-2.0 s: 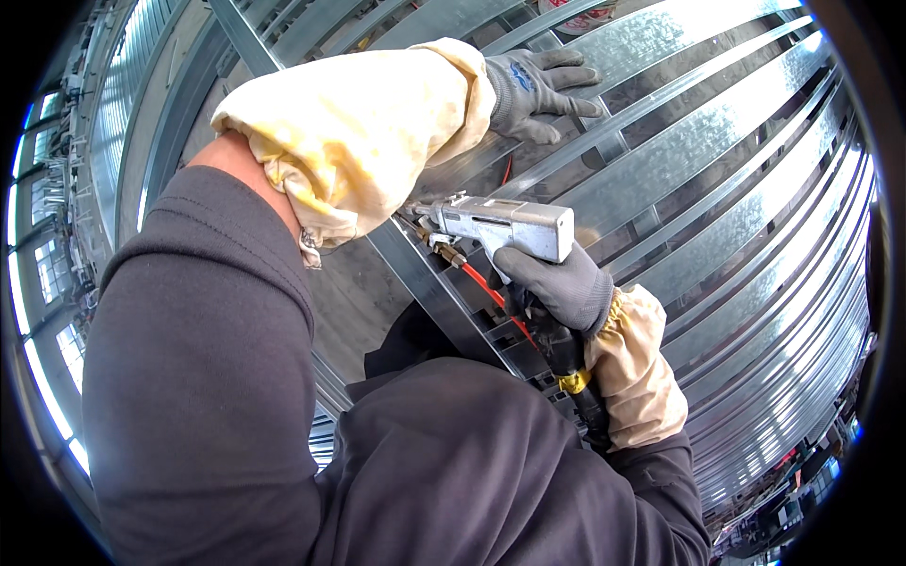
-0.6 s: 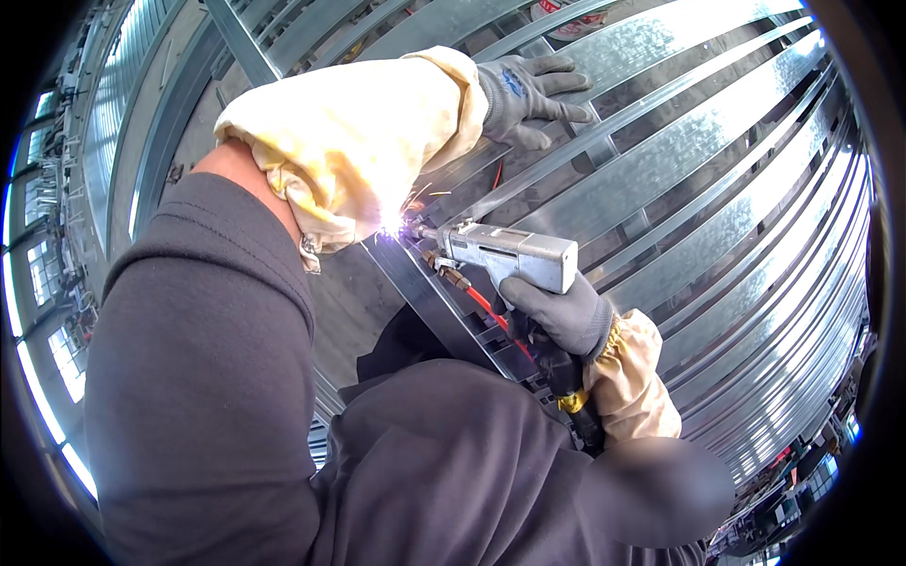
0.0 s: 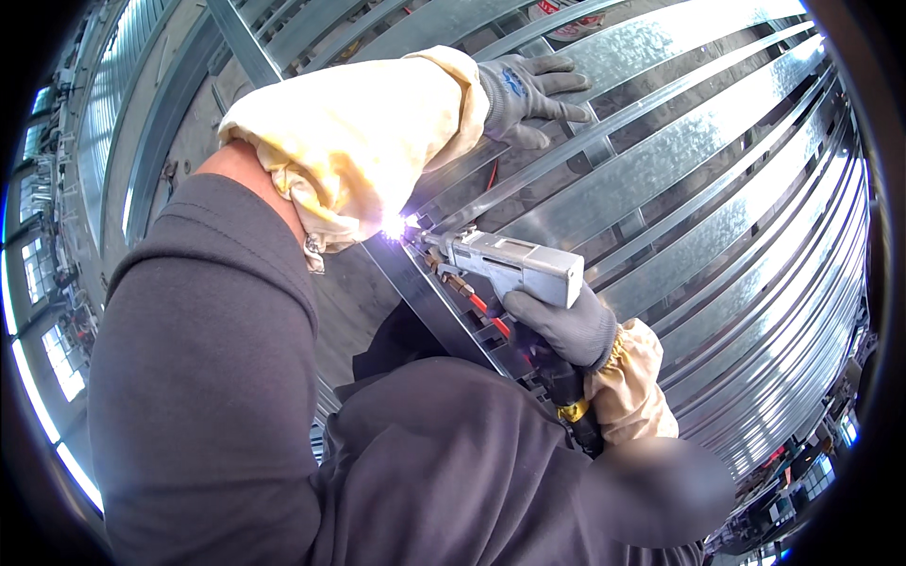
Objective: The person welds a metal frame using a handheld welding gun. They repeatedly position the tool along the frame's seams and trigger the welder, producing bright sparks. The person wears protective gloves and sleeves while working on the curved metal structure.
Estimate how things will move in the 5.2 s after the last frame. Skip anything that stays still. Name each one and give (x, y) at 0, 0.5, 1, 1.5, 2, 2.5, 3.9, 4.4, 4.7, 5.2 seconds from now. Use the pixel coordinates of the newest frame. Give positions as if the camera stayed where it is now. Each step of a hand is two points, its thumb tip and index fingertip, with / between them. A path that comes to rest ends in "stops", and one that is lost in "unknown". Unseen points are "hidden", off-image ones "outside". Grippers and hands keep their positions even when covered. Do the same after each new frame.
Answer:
silver handheld welding gun: (512, 267) (534, 274) (554, 321) (510, 256) (502, 254) (500, 255) (502, 264) (507, 269) (543, 299) (522, 307)
left hand: (538, 136)/(586, 117) (543, 137)/(589, 117) (549, 180)/(575, 121) (501, 179)/(539, 121) unknown
right hand: (505, 299)/(498, 264) (528, 310)/(519, 271) (540, 346)/(530, 301) (508, 284)/(495, 246) (500, 283)/(488, 249) (498, 284)/(485, 250) (501, 290)/(489, 253) (505, 297)/(495, 261) (536, 330)/(526, 292) (515, 336)/(509, 312)

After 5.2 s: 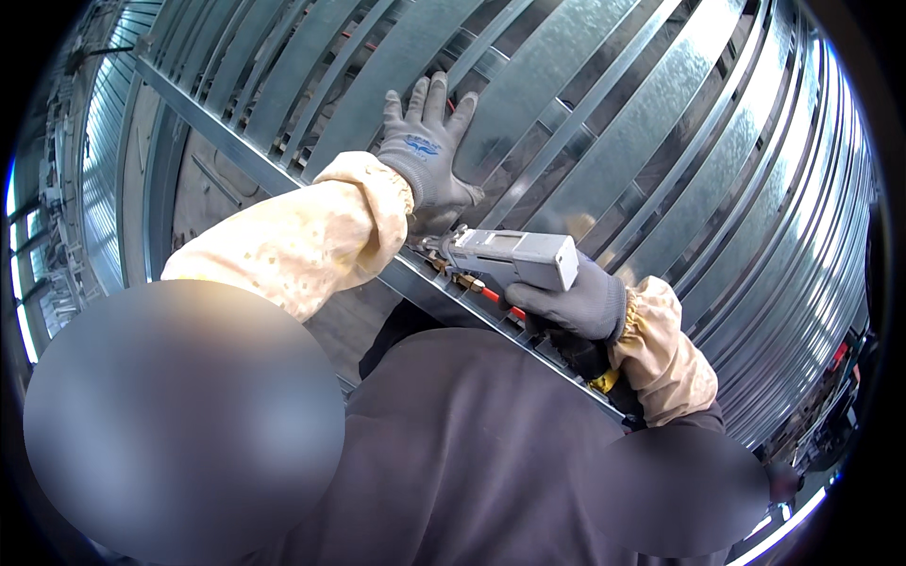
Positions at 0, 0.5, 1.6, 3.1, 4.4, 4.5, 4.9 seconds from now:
silver handheld welding gun: (510, 260) (502, 254) (479, 229) (490, 239) (502, 252) stops
left hand: (471, 184)/(468, 92) (476, 184)/(497, 100) (461, 176)/(508, 110) (462, 171)/(508, 109) (460, 169)/(504, 108) stops
right hand: (509, 293)/(500, 271) (496, 284)/(490, 263) (479, 255)/(469, 242) (491, 268)/(481, 251) (504, 281)/(493, 256) (504, 283)/(494, 261) (506, 287)/(496, 266)

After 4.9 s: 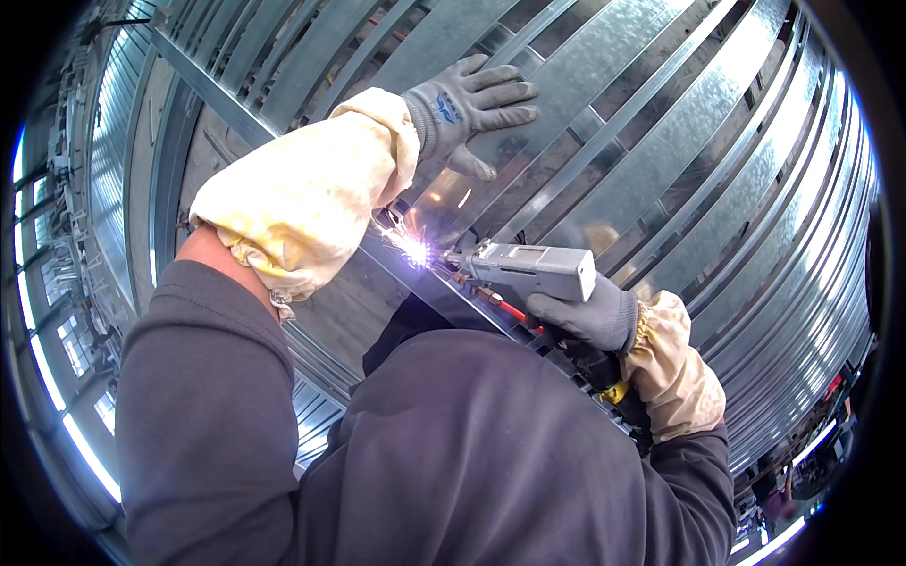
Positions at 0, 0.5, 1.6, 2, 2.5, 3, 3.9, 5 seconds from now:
silver handheld welding gun: (529, 270) (535, 276) (545, 288) (572, 304) (565, 310) (553, 294) (554, 295) (559, 302)
left hand: (482, 173)/(536, 111) (483, 171)/(537, 111) (482, 169)/(534, 108) (496, 174)/(532, 101) (518, 206)/(539, 117) (520, 211)/(541, 121) unknown
right hand: (529, 304)/(519, 279) (536, 307)/(522, 281) (543, 323)/(531, 287) (569, 339)/(559, 298) (560, 345)/(553, 308) (553, 326)/(545, 303) (554, 325)/(544, 303) (558, 332)/(545, 311)

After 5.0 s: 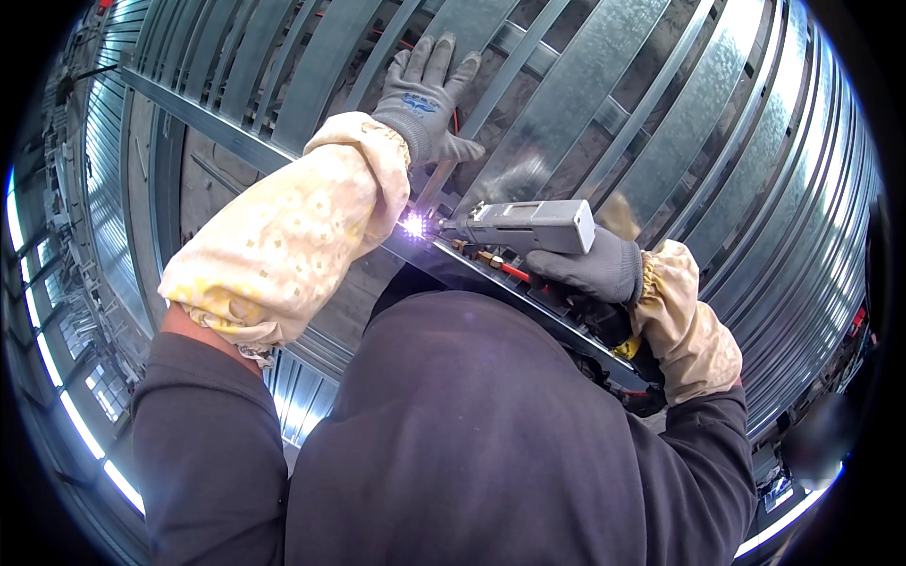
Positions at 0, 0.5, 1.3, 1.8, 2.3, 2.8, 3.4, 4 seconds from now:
silver handheld welding gun: (528, 228) (529, 230) (791, 403) outside outside outside outside outside
right hand: (529, 258)/(518, 243) (531, 265)/(521, 239) (768, 447)/(765, 398) outside outside outside/(679, 565) outside outside

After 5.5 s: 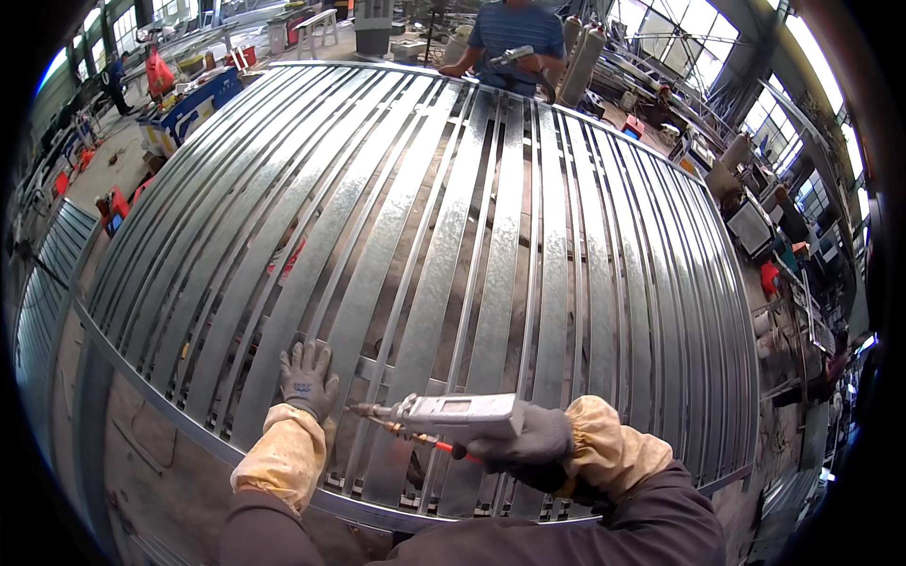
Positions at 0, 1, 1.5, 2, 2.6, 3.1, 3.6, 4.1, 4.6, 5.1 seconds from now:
silver handheld welding gun: (460, 419) (426, 437) (375, 446) (357, 440) (347, 443) (346, 445) (346, 444) (349, 445) (354, 448) (359, 450)
left hand: (335, 379)/(326, 348) (347, 372)/(337, 328) (349, 380)/(342, 338) stops
right hand: (471, 452)/(443, 417) (434, 456)/(423, 447) (383, 461)/(372, 456) (363, 454)/(354, 451) (355, 457)/(346, 455) (354, 458)/(343, 453) (352, 458)/(342, 454) (355, 460)/(345, 455) (360, 461)/(352, 458) (365, 464)/(356, 461)

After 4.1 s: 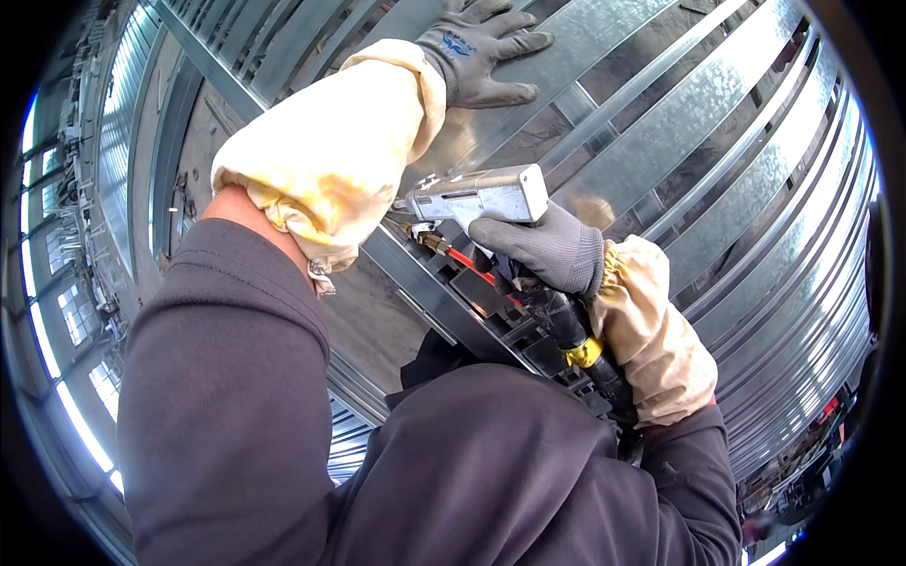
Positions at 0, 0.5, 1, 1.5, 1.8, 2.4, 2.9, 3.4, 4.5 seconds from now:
silver handheld welding gun: (476, 200) (482, 207) (487, 214) (493, 221) (497, 224) (504, 236) (512, 244) (522, 251) (629, 342)
right hand: (474, 232)/(459, 209) (480, 238)/(467, 218) (485, 246)/(471, 224) (492, 254)/(478, 227) (494, 256)/(480, 233) (502, 269)/(490, 242) (509, 275)/(498, 248) (520, 281)/(504, 251) (624, 375)/(614, 332)

